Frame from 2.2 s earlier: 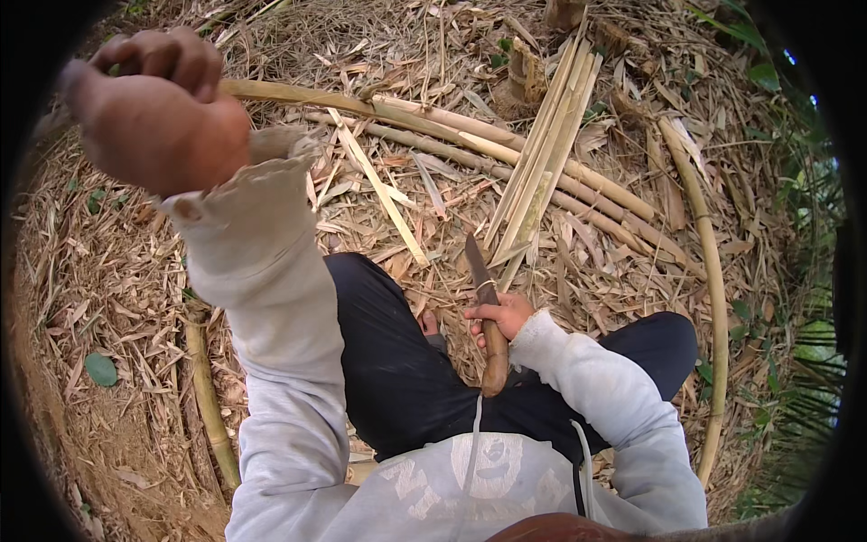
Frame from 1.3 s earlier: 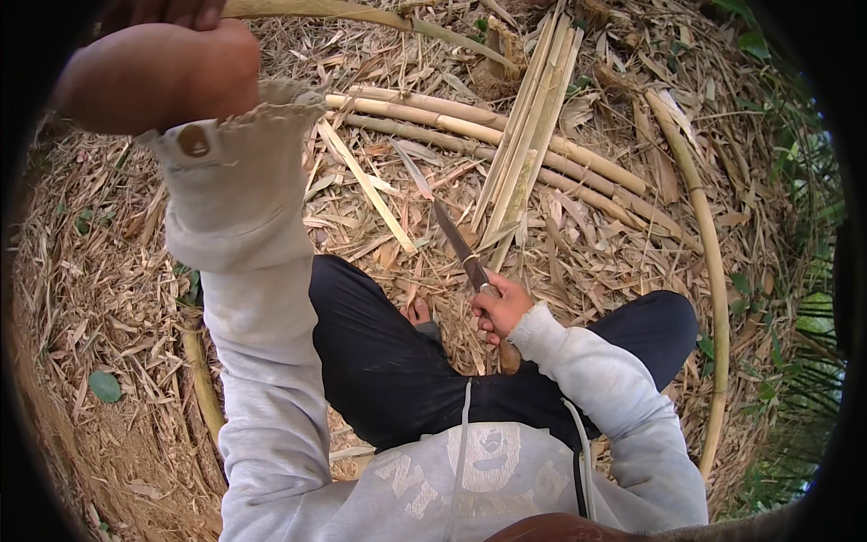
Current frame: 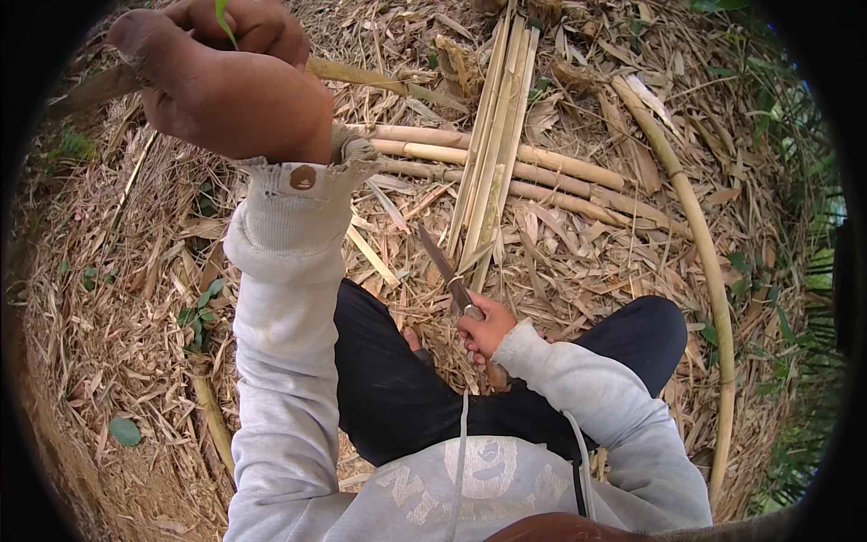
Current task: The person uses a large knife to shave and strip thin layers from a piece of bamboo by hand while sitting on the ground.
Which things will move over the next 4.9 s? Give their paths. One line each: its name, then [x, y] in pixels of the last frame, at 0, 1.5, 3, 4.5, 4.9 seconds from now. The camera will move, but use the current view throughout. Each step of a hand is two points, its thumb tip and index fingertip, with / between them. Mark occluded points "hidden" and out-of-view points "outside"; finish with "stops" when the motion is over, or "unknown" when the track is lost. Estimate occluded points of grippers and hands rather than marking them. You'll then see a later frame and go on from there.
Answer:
large knife with wooden handle: [458, 287] [435, 129] [454, 123] [378, 156] [367, 164]
long split bamboo strip: [345, 73] [163, 52] [238, 27] [317, 124] [318, 131]
left hand: [136, 26]/[228, 35] [141, 17]/[259, 23] outside/[305, 32] [129, 174]/[212, 175] [125, 206]/[191, 202]
right hand: [457, 324]/[454, 286] [451, 206]/[460, 195] [454, 171]/[465, 175] [420, 212]/[430, 213] [416, 228]/[423, 221]

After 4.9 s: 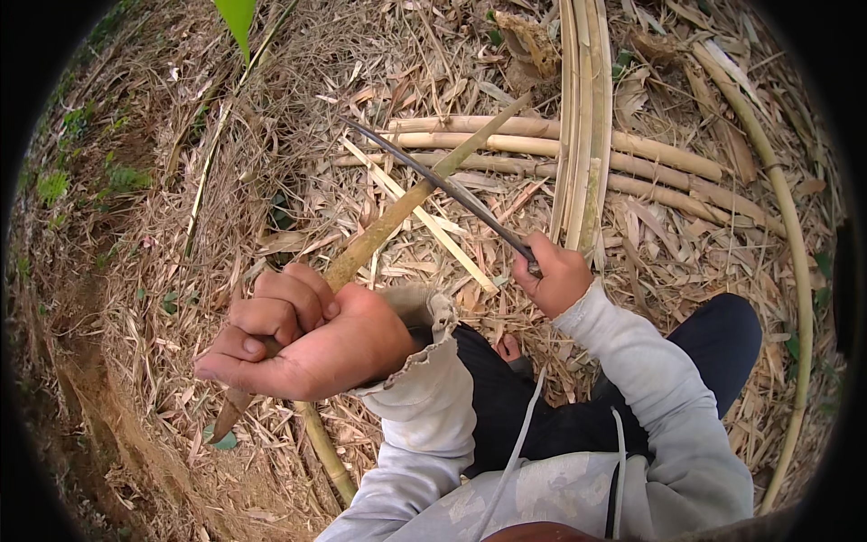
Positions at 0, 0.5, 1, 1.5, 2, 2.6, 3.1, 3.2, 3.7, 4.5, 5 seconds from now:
large knife with wooden handle: [454, 194] [488, 177] [418, 234] [488, 164] [542, 155] [617, 160] [681, 166] [687, 163] [672, 179] [458, 298] [461, 348]
long split bamboo strip: [393, 217] [387, 206] [394, 202] [376, 203] [349, 235] [418, 346] [497, 231] [505, 235] [543, 237] [524, 277] [510, 284]
left hand: [194, 373]/[265, 343] [195, 358]/[260, 340] [193, 372]/[259, 345] [185, 361]/[242, 327] [192, 354]/[233, 324] [244, 477]/[271, 472] [565, 510]/[559, 506] outside [591, 462]/[566, 430] [507, 325]/[530, 330] [493, 322]/[508, 333]
right hand: [517, 265]/[524, 257] [527, 237]/[536, 233] [511, 283]/[522, 273] [505, 255]/[515, 248] [546, 200]/[552, 221] [586, 151]/[576, 159] [651, 134]/[669, 145] [650, 133]/[667, 143] [639, 152]/[653, 157] [564, 331]/[572, 298] [517, 365]/[549, 320]

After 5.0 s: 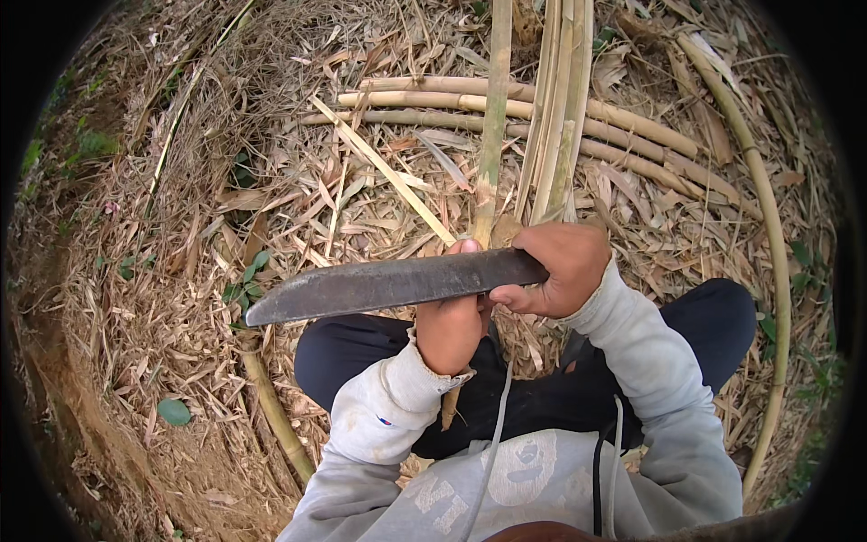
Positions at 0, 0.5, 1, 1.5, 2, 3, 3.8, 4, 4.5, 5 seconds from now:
large knife with wooden handle: [427, 278] [453, 248] [459, 262] [544, 228] [523, 221] [509, 129] [515, 258] [519, 247] [526, 205] [559, 203]
long split bamboo strip: [484, 210] [492, 201] [504, 213] [521, 206] [527, 195] [510, 207] [385, 225] [378, 226] [433, 168] [433, 255]
left hand: [464, 249]/[480, 265] [486, 246]/[498, 268] [495, 261]/[507, 289] [518, 258]/[530, 289] [517, 258]/[532, 296] [498, 272]/[507, 311] [398, 261]/[453, 271] [400, 266]/[466, 259] [279, 115]/[305, 49] [317, 227]/[331, 194]
right hand: [491, 299]/[526, 251] [515, 271]/[553, 228] [531, 281]/[566, 237] [592, 241]/[621, 194] [579, 243]/[617, 213] [570, 206]/[594, 208] [512, 367]/[542, 338] [512, 356]/[540, 327] [525, 328]/[559, 305] [535, 324]/[568, 301]

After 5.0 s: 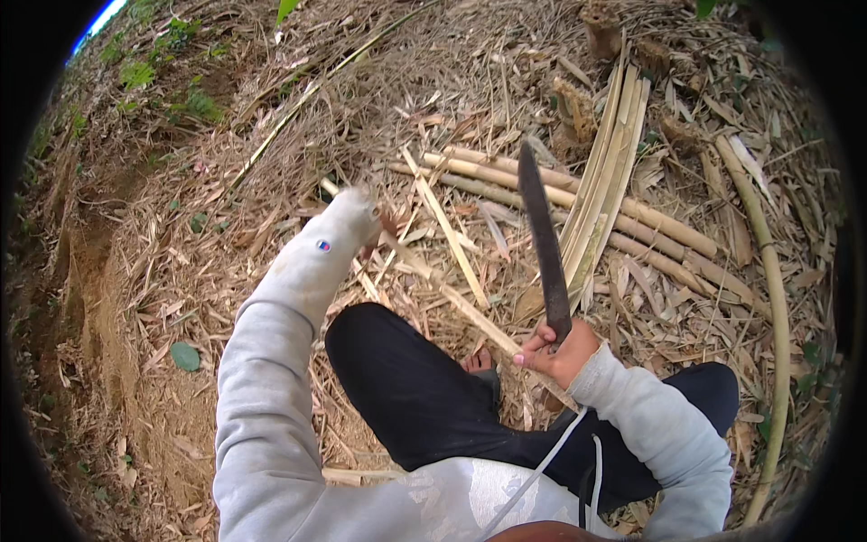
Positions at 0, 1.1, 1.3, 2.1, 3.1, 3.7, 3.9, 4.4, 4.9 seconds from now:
large knife with wooden handle: [550, 264] [511, 219] [472, 280] [507, 225] [543, 207] [550, 180] [553, 185] [537, 196] [525, 150]
long split bamboo strip: [447, 291] [489, 237] [497, 246] [506, 253] [468, 290] [448, 238] [475, 190] [461, 115] [417, 50]
left hand: [365, 249]/[383, 229] [472, 259]/[493, 292] [477, 279]/[486, 307] [492, 290]/[501, 309] [476, 303]/[451, 268] [328, 286]/[433, 266] [308, 252]/[431, 217] [303, 73]/[409, 98] outside
right hand: [513, 361]/[545, 346] [540, 277]/[573, 264] [508, 300]/[547, 279] [506, 271]/[527, 288] [520, 212]/[525, 228] [528, 169]/[525, 190] [529, 177]/[521, 194] [525, 231]/[532, 214] [541, 201]/[546, 184]

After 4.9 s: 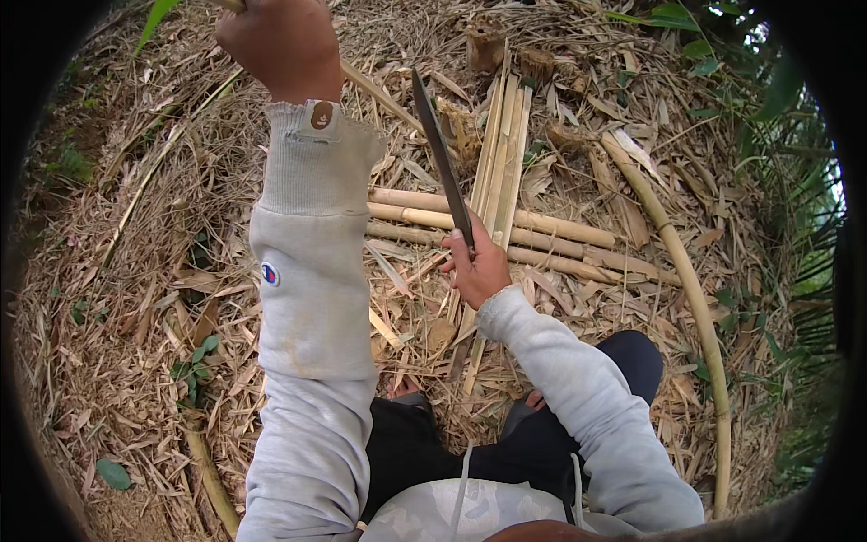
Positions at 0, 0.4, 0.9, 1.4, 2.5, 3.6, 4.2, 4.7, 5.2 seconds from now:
large knife with wooden handle: [450, 183] [446, 108] [455, 121] [463, 153] [495, 179] [484, 248] [588, 236] [579, 188] [667, 170]
long split bamboo strip: [359, 81] [335, 123] [316, 119] [366, 113] [393, 103] [339, 95] [451, 339] [500, 307] [518, 278]
left hand: outside outside/[282, 3] [197, 25]/[249, 39] outside/[287, 2] outside unknown
right hand: [473, 236]/[474, 216] [456, 173]/[456, 177] [453, 190]/[456, 194] [465, 215]/[468, 223] [489, 217]/[489, 229] [481, 278]/[479, 300] [589, 230]/[556, 214] [570, 206]/[527, 204] [653, 233]/[640, 218]

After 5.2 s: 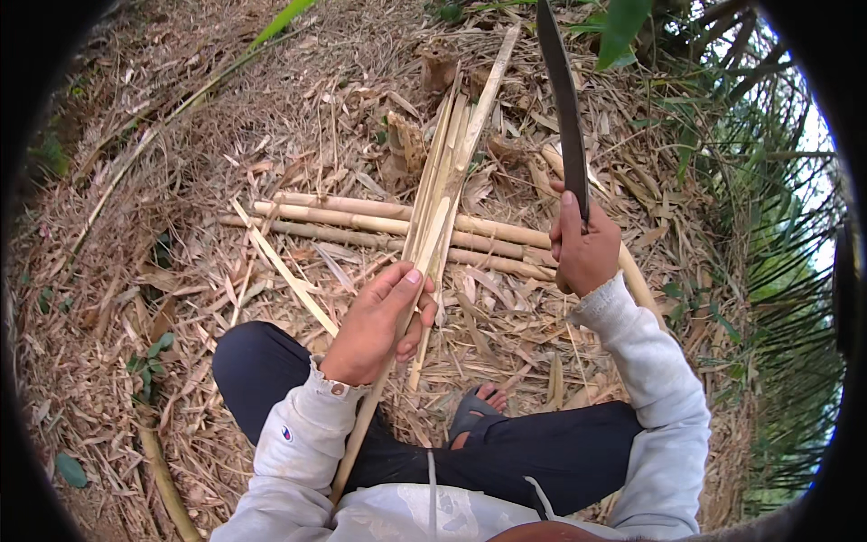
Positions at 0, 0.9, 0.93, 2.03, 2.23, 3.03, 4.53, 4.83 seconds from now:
large knife with wooden handle: [573, 142] [491, 251] [493, 251] [446, 236] [474, 233] [450, 230] [598, 169] [569, 182]
long split bamboo strip: [433, 237] [443, 268] [445, 270] [441, 276] [450, 279] [441, 263] [487, 286] [483, 250]
left hand: [420, 271]/[436, 287] [432, 286]/[441, 315] [430, 285]/[439, 315] [427, 306]/[435, 333] [431, 313]/[439, 339] [428, 307]/[438, 329] [458, 336]/[460, 361] [443, 326]/[448, 348]
right hand: [564, 198]/[552, 189] [530, 279]/[558, 251] [532, 277]/[560, 251] [491, 285]/[521, 272] [508, 276]/[535, 260] [498, 269]/[522, 258] [600, 200]/[602, 225] [571, 203]/[566, 234]

